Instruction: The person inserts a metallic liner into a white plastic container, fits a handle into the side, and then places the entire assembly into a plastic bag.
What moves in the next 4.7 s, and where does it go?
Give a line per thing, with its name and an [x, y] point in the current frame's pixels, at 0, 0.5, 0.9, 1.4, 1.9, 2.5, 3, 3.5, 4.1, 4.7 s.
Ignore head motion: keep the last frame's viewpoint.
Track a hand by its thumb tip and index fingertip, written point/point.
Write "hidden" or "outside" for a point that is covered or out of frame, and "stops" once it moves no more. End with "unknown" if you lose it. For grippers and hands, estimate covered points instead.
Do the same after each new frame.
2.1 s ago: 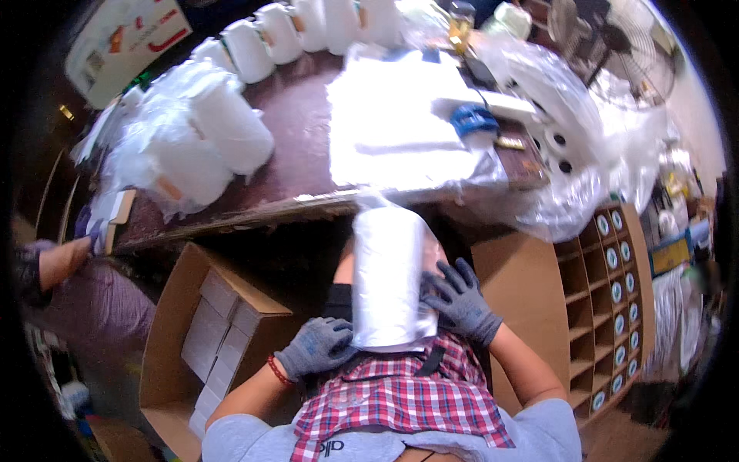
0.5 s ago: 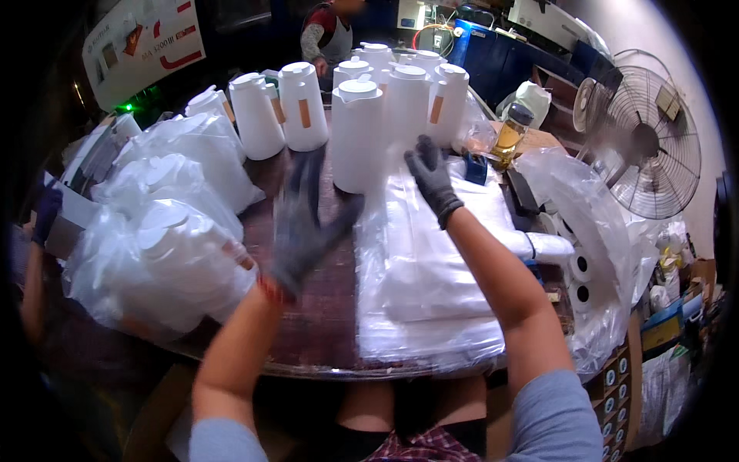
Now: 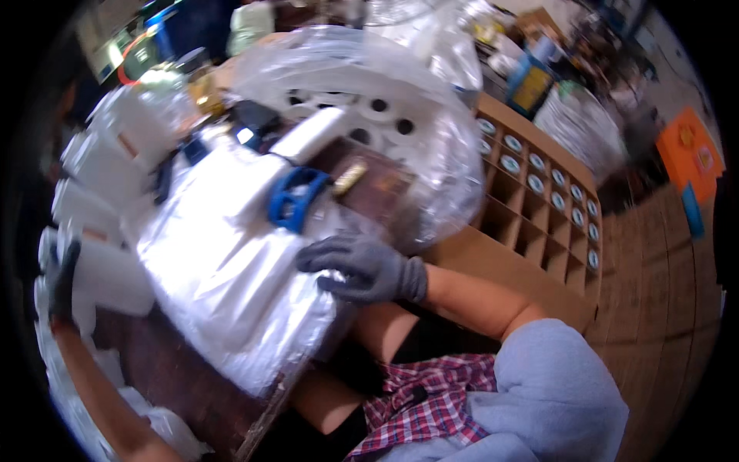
white jug with wooden handle: [106, 277] [164, 413] [300, 416] [322, 416] [343, 422] [337, 422] [343, 416] [337, 418] [333, 410] hidden
shiny metallic liner: [592, 290] [593, 259] [586, 266] [603, 241] outside outside [403, 459] [398, 446] [355, 395] hidden
left hand: [69, 253]/[57, 243] [128, 456]/[117, 443] outside/[251, 450] outside/[272, 437] outside/[294, 437] outside/[292, 441] [299, 459]/[291, 433] [296, 457]/[289, 430] outside/[274, 438] unknown
right hand: [325, 288]/[307, 270] [589, 247]/[593, 245] [579, 257]/[585, 256] [600, 229]/[604, 213] [426, 353]/[411, 343] [367, 376]/[346, 367] [400, 384]/[372, 359] [391, 415]/[356, 397] [378, 321]/[348, 306] [392, 150]/[395, 142]

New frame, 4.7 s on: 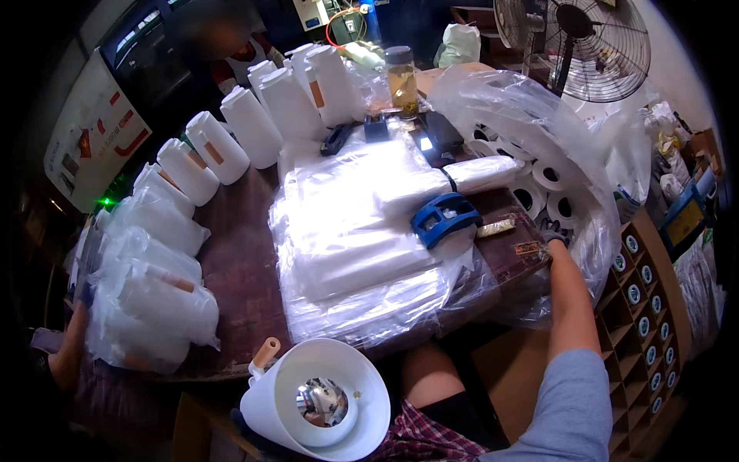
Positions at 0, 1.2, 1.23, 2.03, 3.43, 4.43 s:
white jug with wooden handle: hidden [327, 405] [326, 407] [323, 442] outside [339, 443]
white ring-shaped base cap: hidden [374, 390] [361, 403] [375, 437] outside [410, 424]
right hand: [541, 226]/[547, 220] [395, 405]/[391, 359] [380, 420]/[374, 377] outside/[365, 397] outside outside/[423, 401]

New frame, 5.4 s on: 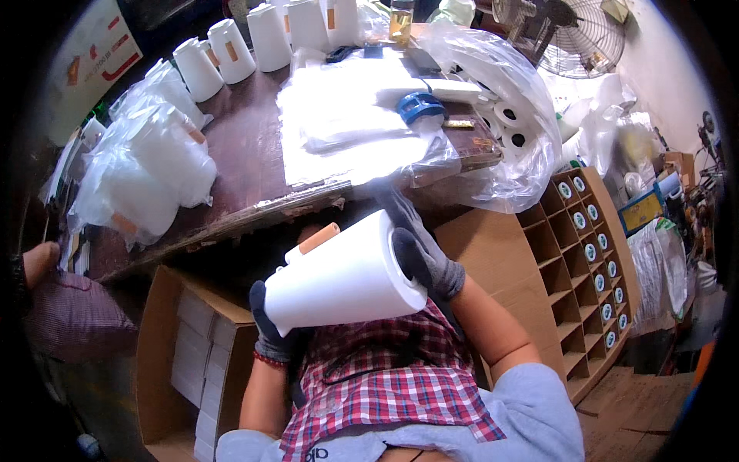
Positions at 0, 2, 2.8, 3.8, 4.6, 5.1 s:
white jug with wooden handle: [344, 277] [320, 258] [347, 288] [357, 287] [354, 302] [342, 310]
white ring-shaped base cap: [403, 261] hidden [415, 275] hidden hidden hidden
clear plastic bag: hidden hidden [340, 115] [343, 124] [305, 213] [336, 249]
left hand: [256, 284]/[287, 267] [244, 310]/[213, 226] [317, 312]/[313, 294] [325, 346]/[339, 334] [329, 241]/[324, 229] [313, 289]/[316, 288]
right hand: [393, 237]/[382, 186] [399, 227]/[389, 200] [427, 286]/[415, 274] [371, 115]/[380, 109] [408, 228]/[402, 231] [388, 298]/[381, 290]

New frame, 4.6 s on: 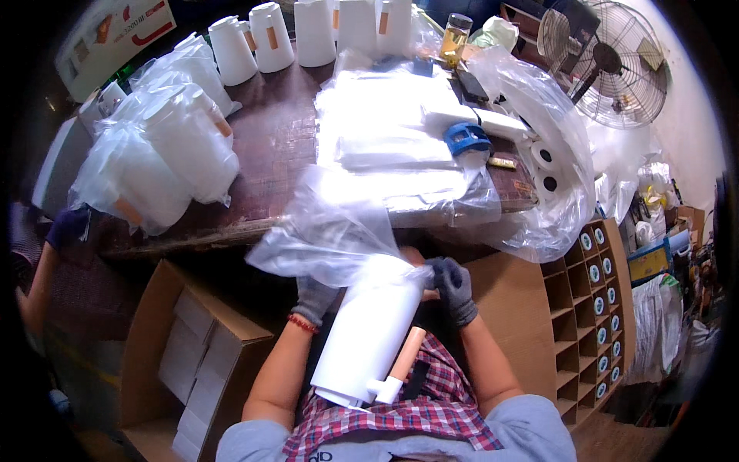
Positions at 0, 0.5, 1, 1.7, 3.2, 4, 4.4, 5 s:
white jug with wooden handle: [367, 331] [356, 341] [369, 320] [354, 324] [221, 107] stops
white jug with wooden handle: [357, 28] [357, 28] [357, 28] [357, 28] [357, 28] [348, 21] [339, 310] [351, 310]
clear plastic bag: [333, 237] [364, 284] [375, 311] [355, 325] [221, 107] stops
left hand: [351, 265]/[346, 251] [329, 317]/[330, 314] [322, 377]/[321, 368] [342, 342]/[353, 338] [352, 31]/outside outside [270, 256]/[273, 235] [309, 300]/[293, 287]
right hand: [435, 265]/[428, 266] [406, 336]/[399, 326] [423, 342]/[419, 336] [424, 382]/[406, 370] [359, 277]/[345, 279] [407, 260]/[394, 252] [592, 333]/[594, 326] [596, 360]/[600, 368]

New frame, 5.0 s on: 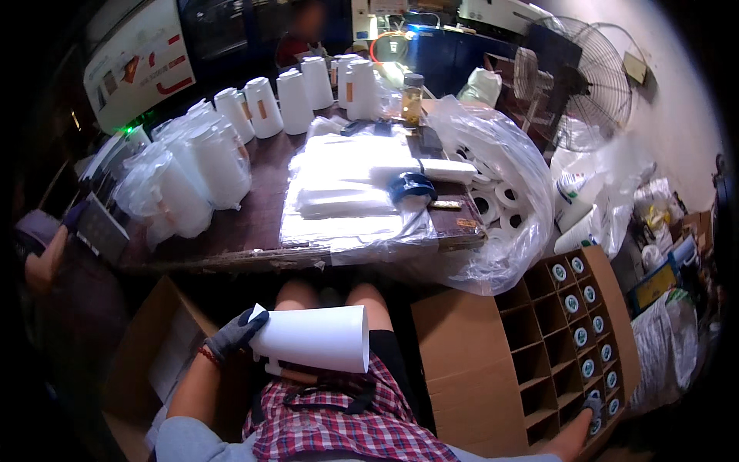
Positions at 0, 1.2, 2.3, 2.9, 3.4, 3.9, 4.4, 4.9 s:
white jug with wooden handle: [312, 338] [300, 324] [303, 326] [300, 325] [298, 318] [297, 347] [298, 343] [299, 312]
shiny metallic liner: [593, 425] [375, 317] [358, 319] [346, 325] [320, 321] [320, 359] [318, 350] [322, 307]
white ring-shaped base cap: hidden hidden hidden hidden hidden hidden [515, 233] [453, 206]
left hand: [267, 318]/[262, 311] [242, 321]/[263, 316] [250, 313]/[257, 305] [239, 314]/[257, 306] [228, 308]/[251, 295] [237, 310]/[265, 311] [236, 308]/[265, 309] [235, 314]/[259, 308]
right hand: [591, 393]/[597, 401] [393, 324]/[388, 301] [369, 324]/[373, 304] [333, 335]/[335, 301] [360, 275]/[352, 265] [502, 241]/[517, 238] [505, 245]/[521, 235] [475, 192]/[480, 169]

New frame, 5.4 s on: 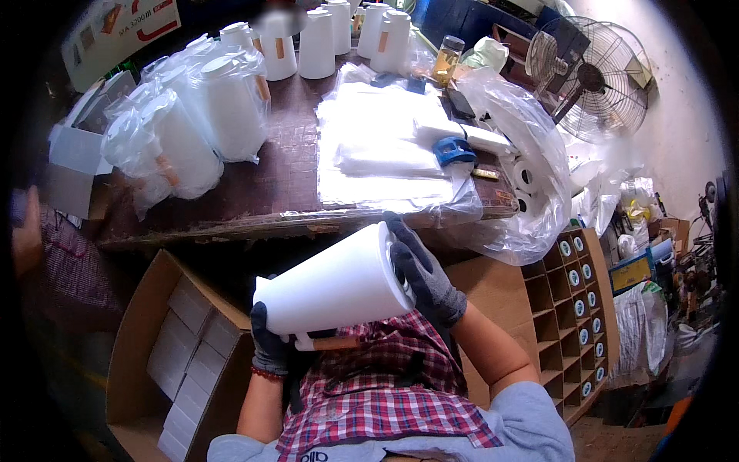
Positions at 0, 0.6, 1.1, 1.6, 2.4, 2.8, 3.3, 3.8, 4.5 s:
white jug with wooden handle: [333, 283] [337, 295] [334, 299] [350, 282] [340, 280] [339, 290] [363, 277] [373, 299] [377, 294]
white ring-shaped base cap: [396, 268] [403, 276] [403, 285] [440, 279] [401, 292] [387, 296] hidden hidden hidden
clear plastic bag: hidden hidden hidden hidden hidden hidden [390, 149] [390, 149] [376, 157]
left hand: [258, 307]/[280, 285] [265, 315]/[284, 294] [260, 318]/[279, 283] [236, 257]/[289, 254] [259, 311]/[242, 209] [262, 267]/[297, 261] [302, 308]/[297, 255] [358, 383]/[378, 367] [382, 195]/[379, 184]
right hand: [397, 251]/[390, 224] [399, 267]/[395, 232] [396, 301]/[394, 235] [442, 325]/[430, 225] [441, 250]/[427, 234] [417, 313]/[396, 303] [429, 268]/[420, 274] [411, 228]/[404, 224] [393, 170]/[388, 177]

